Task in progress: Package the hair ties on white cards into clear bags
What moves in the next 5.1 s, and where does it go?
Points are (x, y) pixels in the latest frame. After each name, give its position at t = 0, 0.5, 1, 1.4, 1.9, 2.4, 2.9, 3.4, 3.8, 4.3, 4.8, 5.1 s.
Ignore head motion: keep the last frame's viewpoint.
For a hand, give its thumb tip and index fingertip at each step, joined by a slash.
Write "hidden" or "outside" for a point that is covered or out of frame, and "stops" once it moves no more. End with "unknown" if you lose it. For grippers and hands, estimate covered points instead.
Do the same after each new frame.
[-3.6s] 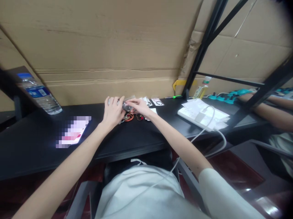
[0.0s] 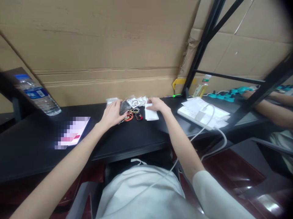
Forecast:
white backing card: (151, 112) (140, 97) (137, 98) (135, 101) (135, 102) (132, 103) (131, 105) (130, 104) (129, 103) (128, 104) (127, 105) (126, 106)
right hand: (147, 108)/(147, 103) (143, 90)/(143, 92) (139, 91)/(140, 92) (137, 96)/(138, 97) (138, 98)/(137, 97) (133, 102)/(134, 98) (131, 105)/(132, 101) (129, 105)/(132, 101) (133, 101)/(133, 98) (131, 102)/(133, 97) (130, 104)/(132, 98) (128, 106)/(130, 101)

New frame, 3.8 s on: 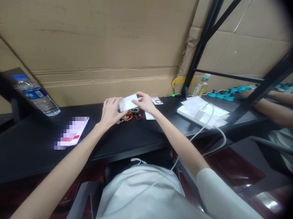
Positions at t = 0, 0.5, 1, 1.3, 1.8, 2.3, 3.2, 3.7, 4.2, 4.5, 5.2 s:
left hand: (128, 110)/(124, 100) (128, 110)/(124, 100) (129, 111)/(125, 100) (130, 112)/(126, 101) (130, 111)/(127, 101) (130, 112)/(127, 101) (129, 111)/(125, 99) (127, 112)/(127, 100) (129, 114)/(128, 101) (133, 116)/(130, 101) (128, 111)/(125, 99)
right hand: (133, 101)/(133, 98) (130, 102)/(132, 97) (129, 104)/(132, 97) (128, 105)/(130, 100) (128, 106)/(128, 101) (128, 108)/(128, 103) (130, 104)/(130, 103) (131, 106)/(132, 102) (129, 107)/(130, 104) (130, 107)/(130, 103) (133, 105)/(133, 100)

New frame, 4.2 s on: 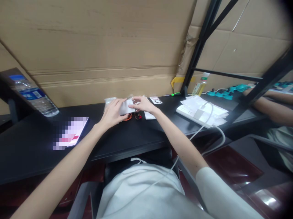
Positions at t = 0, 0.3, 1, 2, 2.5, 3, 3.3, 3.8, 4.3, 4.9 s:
clear plastic bag: (126, 107) (126, 107) (124, 105) (121, 104) (123, 105) (124, 105) stops
white backing card: (126, 108) (127, 108) (124, 105) (121, 104) (123, 106) (124, 106) stops
black hair tie with red charm: (138, 116) (138, 116) (138, 116) (137, 108) (135, 102) (136, 101) (135, 102) (132, 105) (131, 106) (129, 106)
left hand: (128, 114)/(127, 101) (132, 116)/(129, 101) (127, 111)/(124, 99) (125, 109)/(122, 98) (127, 111)/(124, 99) (127, 112)/(125, 100) stops
right hand: (128, 107)/(129, 104) (129, 106)/(129, 103) (132, 104)/(132, 100) (135, 107)/(134, 108) (134, 100)/(135, 101) (135, 100)/(135, 100) (132, 101)/(132, 101) (131, 103)/(132, 102) (131, 103)/(134, 100) (129, 102)/(131, 102)

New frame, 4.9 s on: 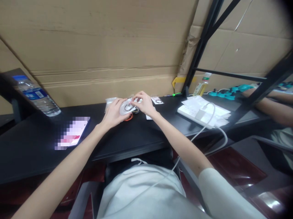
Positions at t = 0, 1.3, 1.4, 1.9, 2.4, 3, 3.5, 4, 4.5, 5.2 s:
black hair tie with red charm: (130, 106) (133, 105) (133, 105) (134, 99) (133, 102) (135, 101) (134, 100) (133, 101) (130, 106) (129, 107)
left hand: (131, 113)/(128, 100) (130, 113)/(127, 100) (130, 113)/(127, 100) (126, 110)/(122, 99) (126, 110)/(120, 99) (126, 111)/(123, 99) (128, 111)/(123, 100) (128, 111)/(124, 100) (129, 112)/(126, 101) (131, 113)/(127, 100)
right hand: (130, 102)/(132, 102) (134, 103)/(133, 101) (134, 104)/(133, 102) (138, 98)/(138, 97) (134, 102)/(131, 100) (133, 99)/(133, 102) (134, 99)/(134, 98) (134, 100)/(132, 97) (130, 103)/(131, 103) (130, 104)/(134, 95)

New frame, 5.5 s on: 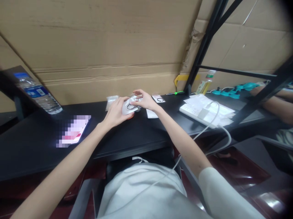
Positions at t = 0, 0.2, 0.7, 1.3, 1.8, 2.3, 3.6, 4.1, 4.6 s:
left hand: (132, 113)/(130, 100) (133, 114)/(130, 100) (133, 114)/(130, 100) (132, 113)/(129, 100) (132, 113)/(128, 100) (132, 111)/(127, 99) (134, 112)/(127, 99) (133, 112)/(127, 99) (130, 105)/(125, 99)
right hand: (130, 104)/(133, 92) (131, 105)/(133, 92) (133, 105)/(137, 93) (131, 103)/(136, 103) (131, 103)/(135, 100) (130, 102)/(132, 101) unknown

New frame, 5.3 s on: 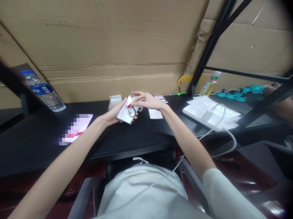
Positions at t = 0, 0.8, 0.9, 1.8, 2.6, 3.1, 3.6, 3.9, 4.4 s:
left hand: (128, 96)/(138, 105) (121, 94)/(134, 100) (122, 95)/(135, 101) (122, 95)/(136, 100) (123, 96)/(137, 100) (124, 96)/(137, 100) (124, 95)/(137, 101) (123, 96)/(137, 101) (121, 94)/(135, 97)
right hand: (131, 105)/(130, 105) (124, 103)/(131, 103) (123, 102)/(131, 104) (123, 94)/(130, 106) stops

